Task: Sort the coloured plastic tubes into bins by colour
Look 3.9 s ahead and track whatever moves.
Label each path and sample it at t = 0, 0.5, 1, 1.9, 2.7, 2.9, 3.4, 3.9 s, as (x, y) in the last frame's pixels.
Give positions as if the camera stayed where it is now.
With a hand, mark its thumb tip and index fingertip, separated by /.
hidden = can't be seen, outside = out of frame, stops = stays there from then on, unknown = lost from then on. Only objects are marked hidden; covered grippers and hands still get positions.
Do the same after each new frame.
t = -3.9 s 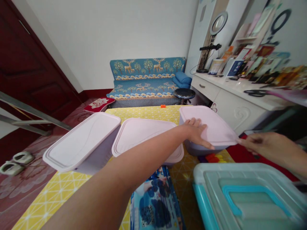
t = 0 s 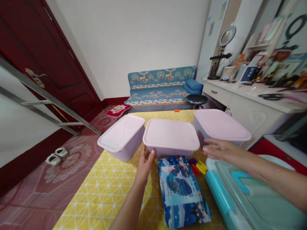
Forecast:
lilac bin of orange tubes: (171, 149) (170, 138) (168, 129) stops
pink ribbed bin lid: (171, 134) (170, 124) (168, 117) stops
blue patterned tin box: (181, 188) (181, 188) (181, 188) (181, 187) (163, 191) (163, 190) (163, 192) (168, 194)
purple plastic tube piece: (193, 162) (193, 162) (193, 162) (193, 162) (191, 160) (186, 166) (176, 152) (171, 152)
yellow plastic tube piece: (201, 167) (201, 167) (201, 167) (201, 167) (189, 164) (186, 163) (178, 161) (164, 157)
orange plastic tube piece: (196, 170) (196, 170) (196, 170) (196, 170) (191, 170) (190, 172) (183, 155) (178, 155)
left hand: (153, 149)/(147, 144) (157, 138)/(152, 133) (158, 135)/(153, 131) (170, 176)/(157, 159) (147, 175)/(144, 163) (146, 174)/(144, 162) (147, 175)/(146, 162) (149, 173)/(148, 162)
right hand: (202, 147)/(202, 138) (189, 132)/(186, 130) (186, 128)/(186, 123) (212, 215)/(206, 184) (187, 168)/(187, 157) (187, 169)/(184, 164) (184, 151)/(184, 145) (175, 172)/(178, 173)

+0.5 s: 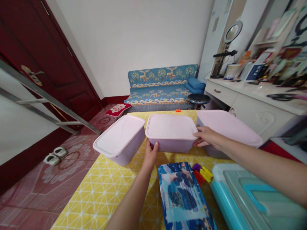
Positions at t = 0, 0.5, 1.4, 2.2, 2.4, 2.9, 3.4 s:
lilac bin of orange tubes: (172, 141) (169, 131) stops
pink ribbed bin lid: (172, 127) (170, 119) stops
blue patterned tin box: (184, 195) (184, 195) (184, 197) (163, 202) (164, 201) (164, 203) (169, 204)
purple plastic tube piece: (196, 167) (196, 167) (196, 167) (195, 166) (189, 173) (178, 158) (173, 157)
yellow plastic tube piece: (206, 174) (206, 174) (206, 174) (192, 171) (189, 170) (181, 168) (165, 163)
orange plastic tube piece: (199, 177) (199, 177) (199, 177) (195, 177) (193, 180) (185, 162) (180, 162)
left hand: (158, 141)/(152, 136) (159, 139)/(154, 133) (172, 187)/(157, 165) (146, 184)/(143, 169) (145, 184)/(143, 169) (146, 185)/(145, 169) (148, 182)/(147, 169)
right hand: (192, 136)/(189, 133) (189, 132)/(189, 126) outside/(214, 201) (189, 175)/(190, 163) (190, 176)/(186, 171) (187, 158)/(187, 150) (178, 181)/(181, 182)

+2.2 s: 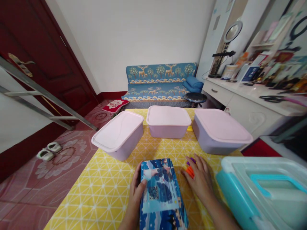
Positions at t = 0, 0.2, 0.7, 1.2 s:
purple plastic tube piece: (191, 161) (186, 168) (176, 153) (171, 153)
yellow plastic tube piece: (189, 165) (186, 165) (178, 163) (164, 158)
orange plastic tube piece: (190, 171) (189, 174) (183, 157) (178, 157)
right hand: (186, 169)/(187, 158) (186, 170)/(183, 165) (185, 153)/(184, 146) (175, 174)/(178, 175)

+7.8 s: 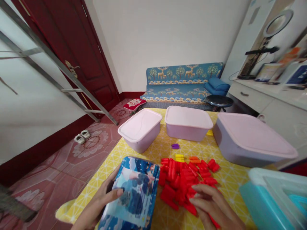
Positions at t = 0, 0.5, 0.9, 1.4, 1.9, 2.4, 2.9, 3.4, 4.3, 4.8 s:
pink ribbed bin lid: (189, 117) (189, 117) (189, 117) (189, 117) (189, 117) (189, 117) (189, 117) (189, 117) (192, 112) (222, 117)
blue patterned tin box: (132, 195) (120, 192) (116, 187) (117, 183) (115, 184) (117, 169) stops
purple plastic tube piece: (176, 146) (176, 146) (176, 146) (176, 146) (176, 146) (176, 146) (177, 151) (190, 155) stops
left hand: (122, 183)/(120, 166) (115, 174)/(118, 167) (118, 221)/(126, 185) (106, 217)/(124, 190) (103, 181)/(105, 165) (137, 183)/(142, 173) (186, 180)/(184, 166) (177, 171)/(181, 165) (177, 173)/(177, 161) (125, 141)/(107, 132)

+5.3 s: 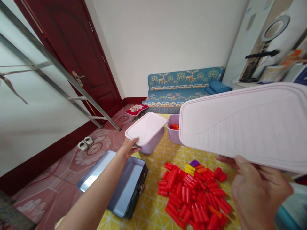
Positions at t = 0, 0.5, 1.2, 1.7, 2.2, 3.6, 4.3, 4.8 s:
pink ribbed bin lid: (242, 126) (204, 152) (171, 175) (132, 194) (135, 200) (121, 214) (135, 192) (139, 181)
lilac bin with pale lid: (147, 132) (154, 124) stops
blue patterned tin box: (122, 183) (122, 183) (114, 180) (86, 168) (113, 181) (124, 160) stops
left hand: (141, 138)/(136, 135) (146, 124)/(144, 126) (121, 210)/(121, 207) (102, 195)/(99, 196) (119, 212)/(115, 217) (123, 226)/(123, 216) (127, 188)/(111, 179) (128, 176)/(119, 167)

